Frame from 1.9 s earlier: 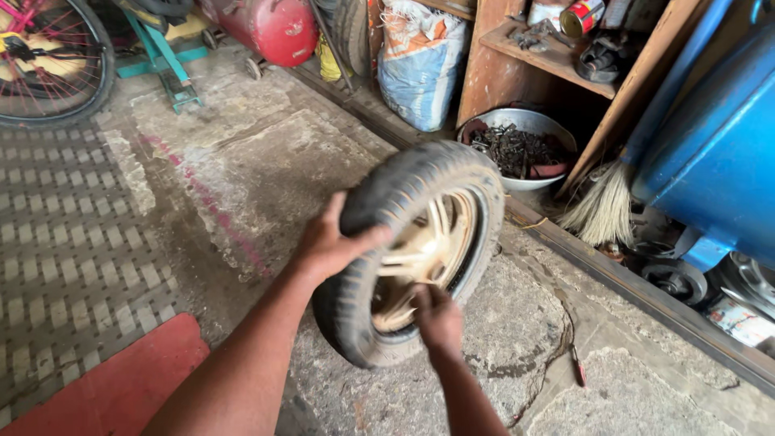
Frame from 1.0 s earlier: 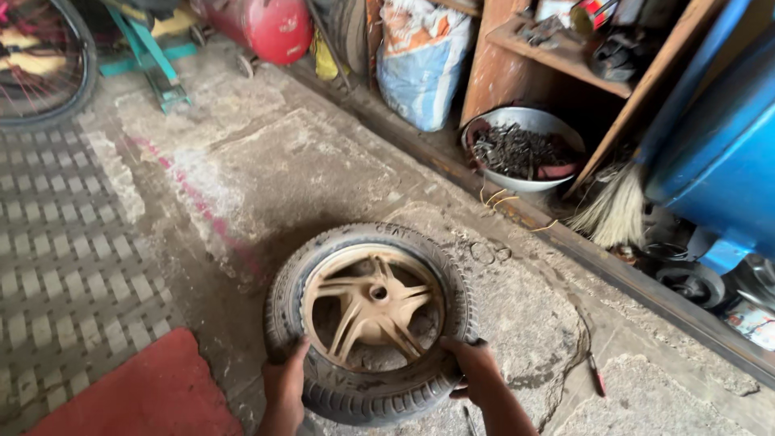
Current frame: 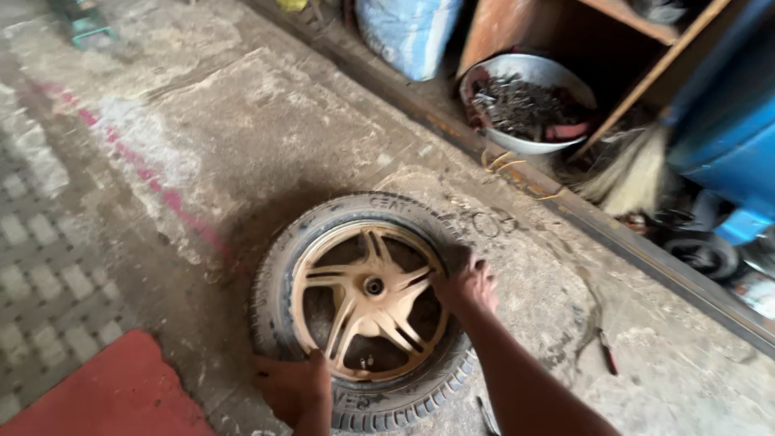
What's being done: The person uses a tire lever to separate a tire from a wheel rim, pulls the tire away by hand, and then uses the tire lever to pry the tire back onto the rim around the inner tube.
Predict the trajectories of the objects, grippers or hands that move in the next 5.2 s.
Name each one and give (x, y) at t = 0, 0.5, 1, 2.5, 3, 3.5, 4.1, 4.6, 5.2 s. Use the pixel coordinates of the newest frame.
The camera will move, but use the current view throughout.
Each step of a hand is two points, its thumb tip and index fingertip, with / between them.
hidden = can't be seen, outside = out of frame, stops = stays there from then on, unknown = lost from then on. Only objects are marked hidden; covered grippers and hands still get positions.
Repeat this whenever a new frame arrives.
left hand: (317, 354)/(252, 368) (302, 344)/(239, 346) (309, 346)/(242, 341) (309, 348)/(241, 345) (304, 343)/(242, 338) (433, 342)/(388, 300) outside outside (702, 382)/(638, 310)
right hand: (432, 278)/(477, 252) (432, 278)/(472, 244) (365, 253)/(378, 229) (391, 265)/(433, 259) (376, 306)/(399, 264) (484, 244)/(491, 214) outside outside (749, 325)/(720, 305)

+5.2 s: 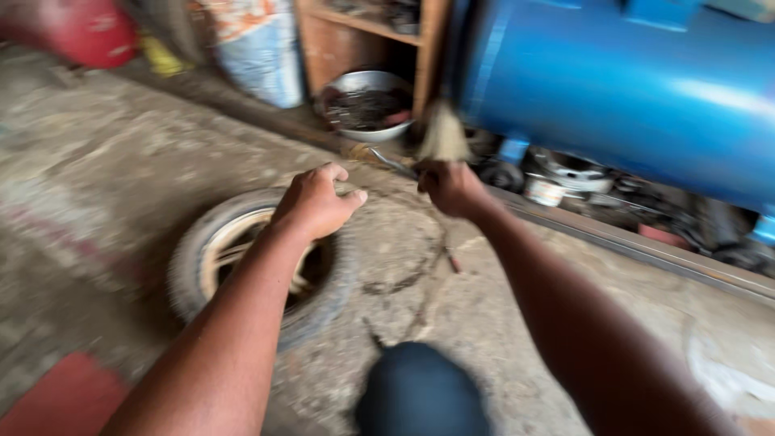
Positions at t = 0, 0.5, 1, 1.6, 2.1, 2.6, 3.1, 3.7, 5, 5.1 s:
black tire on a beige spoked rim: (263, 266) (263, 266) (263, 266) (263, 266) (261, 266) (258, 257) (253, 254) (252, 260) (258, 265) (259, 262)
long steel tire lever: (415, 176) (243, 159) (209, 231) (226, 249) (199, 238) (92, 196) (145, 207) (197, 214) (111, 166) (119, 168)
left hand: (364, 195)/(342, 175) (202, 200)/(197, 200) (172, 243)/(167, 248) (198, 288)/(155, 273) (190, 276)/(148, 269) (188, 265)/(149, 263) (197, 261)/(150, 250) (198, 272)/(168, 242) (198, 270)/(185, 242) (197, 268)/(187, 240)
right hand: (425, 175)/(418, 171) (231, 176)/(223, 177) (244, 242)/(250, 239) (255, 256)/(258, 257) (245, 248)/(223, 247) (101, 201)/(96, 190) (142, 183)/(144, 177) (244, 215)/(250, 208) (141, 168)/(142, 154) (132, 165)/(132, 150)

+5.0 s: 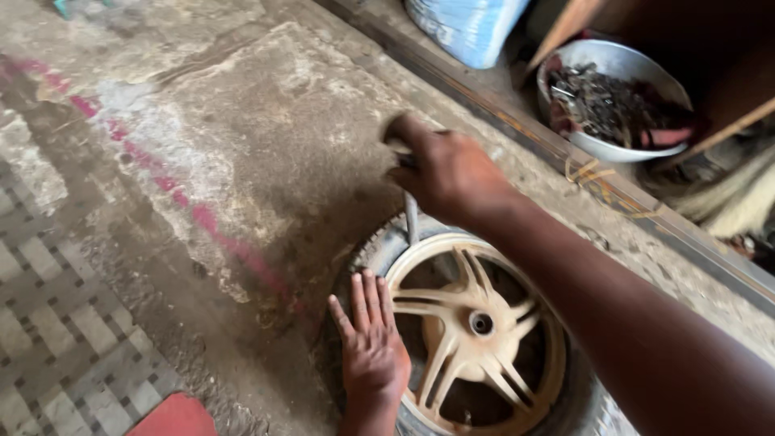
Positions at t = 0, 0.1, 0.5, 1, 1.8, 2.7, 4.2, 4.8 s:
long steel tire lever: (409, 196) (394, 186) (433, 158) (505, 257) (505, 307) (495, 146) (495, 308) (488, 261)
left hand: (390, 325)/(378, 274) (389, 322)/(380, 271) (385, 309)/(380, 266) (385, 305)/(378, 258) (392, 300)/(385, 255) (391, 304)/(389, 255) (386, 287)/(380, 241) (393, 284)/(386, 241)
right hand: (387, 167)/(388, 138) (358, 148)/(359, 117) (435, 102)/(442, 74) (563, 248)/(569, 253) (526, 324)/(508, 321) (503, 82)/(509, 58) (546, 358)/(540, 334) (521, 289)/(532, 270)

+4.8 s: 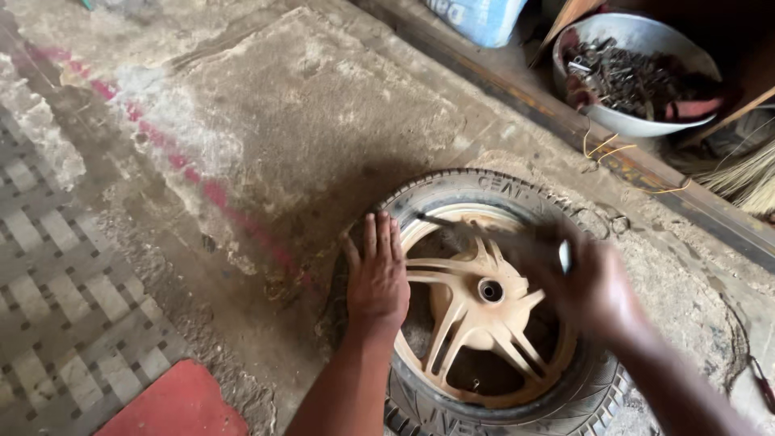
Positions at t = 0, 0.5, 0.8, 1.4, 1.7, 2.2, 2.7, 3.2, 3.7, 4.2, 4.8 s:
black tire on a beige spoked rim: (482, 306) (476, 302) (473, 298) (465, 303) (466, 304) (466, 306) (469, 300) (476, 295) (475, 288) (473, 285) (464, 296)
long steel tire lever: (490, 235) (383, 135) (464, 168) (549, 254) (537, 283) (533, 282) (552, 138) (543, 130) (495, 129) (492, 134) (556, 140)
right hand: (524, 260)/(536, 242) (365, 103)/(374, 100) (494, 129)/(492, 139) (590, 276)/(578, 278) (562, 328)/(559, 311) (549, 328)/(560, 304) (569, 79)/(589, 83) (569, 61)/(572, 93) (486, 49)/(495, 53) (481, 55)/(483, 68) (610, 73)/(595, 91)

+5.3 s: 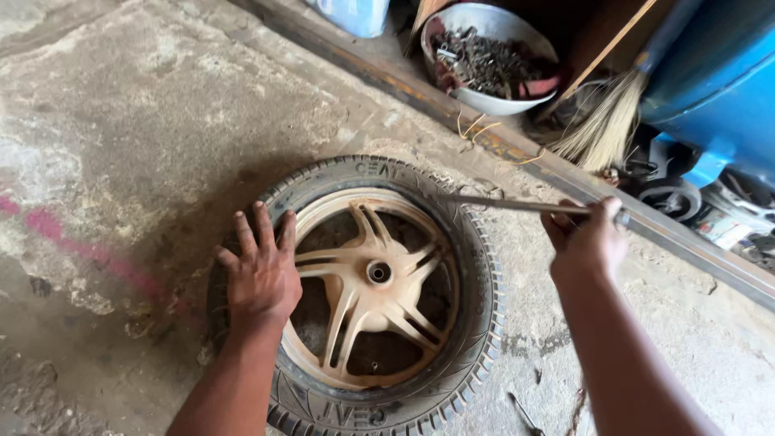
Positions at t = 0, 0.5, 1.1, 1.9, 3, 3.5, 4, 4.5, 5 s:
long steel tire lever: (533, 207) (409, 267) (392, 281) (400, 276) (501, 161) (512, 194) (530, 257) (355, 74) (296, 165)
left hand: (285, 260)/(286, 211) (285, 260)/(280, 207) (281, 261)/(280, 206) (286, 261)/(283, 204) (287, 269)/(287, 212) (284, 271)/(283, 211) (297, 321)/(238, 266) (279, 333)/(241, 271) (284, 335)/(245, 268)
right hand: (608, 193)/(592, 197) (386, 311)/(388, 298) (352, 345)/(366, 319) (355, 350)/(366, 326) (559, 99)/(559, 116) (588, 170)/(583, 183) (631, 225)/(609, 227) outside/(414, 45) (335, 82)/(339, 119)

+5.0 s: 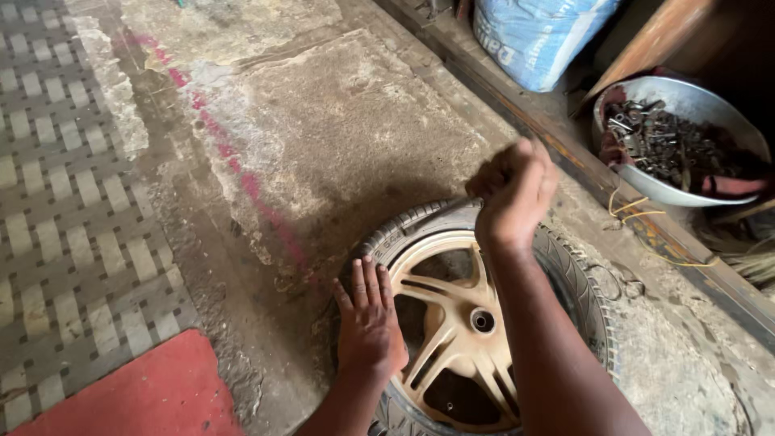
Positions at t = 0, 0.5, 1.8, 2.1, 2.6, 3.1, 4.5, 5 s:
black tire on a beige spoked rim: (475, 331) (461, 332) outside outside outside (667, 417) (465, 284) (461, 283)
long steel tire lever: (466, 201) (621, 330) hidden outside outside outside (511, 376) (482, 296)
left hand: (390, 339)/(378, 268) (366, 300)/(310, 283) outside/(721, 334) outside/(670, 254) (595, 384)/(580, 211) (590, 370)/(541, 193) (384, 297)/(351, 262) (392, 328)/(323, 329)
right hand: (531, 141)/(521, 172) (613, 297)/(633, 293) unknown

